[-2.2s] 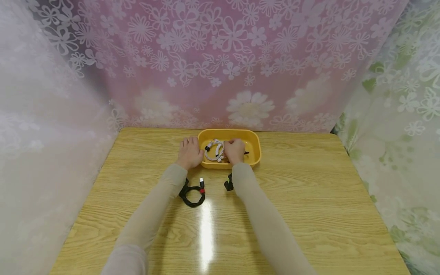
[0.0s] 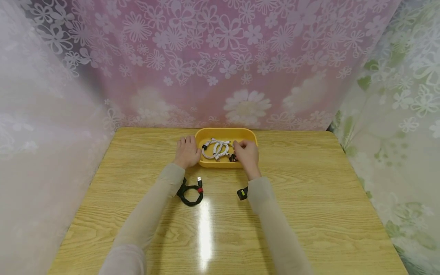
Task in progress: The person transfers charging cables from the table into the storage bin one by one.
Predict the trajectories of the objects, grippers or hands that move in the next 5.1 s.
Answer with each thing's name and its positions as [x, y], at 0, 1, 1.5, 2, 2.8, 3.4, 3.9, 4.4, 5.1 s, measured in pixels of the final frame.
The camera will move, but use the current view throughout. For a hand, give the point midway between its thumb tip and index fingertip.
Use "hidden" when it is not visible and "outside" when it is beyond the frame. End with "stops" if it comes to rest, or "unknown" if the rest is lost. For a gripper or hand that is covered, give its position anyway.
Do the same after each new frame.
coiled black USB cable with red tie: [191, 195] [191, 195] [191, 195] [191, 195] [193, 195] [193, 195] [193, 197] [196, 196] [204, 192]
right hand: [239, 145] [227, 165] [217, 175] [209, 185] [206, 189] [207, 190] [207, 191] [209, 190] [218, 187]

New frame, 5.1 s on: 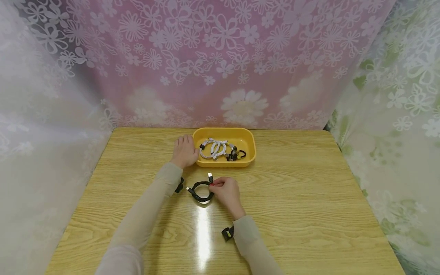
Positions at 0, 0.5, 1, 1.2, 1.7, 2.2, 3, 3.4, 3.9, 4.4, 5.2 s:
coiled black USB cable with red tie: [201, 192] [207, 187] [211, 184] [212, 182] [215, 175] [218, 167] [222, 151] [225, 142] [227, 138] [228, 140] [227, 142]
right hand: [215, 186] [221, 183] [224, 179] [226, 177] [228, 170] [231, 163] [235, 147] [237, 138] [240, 136] [240, 138] [239, 142]

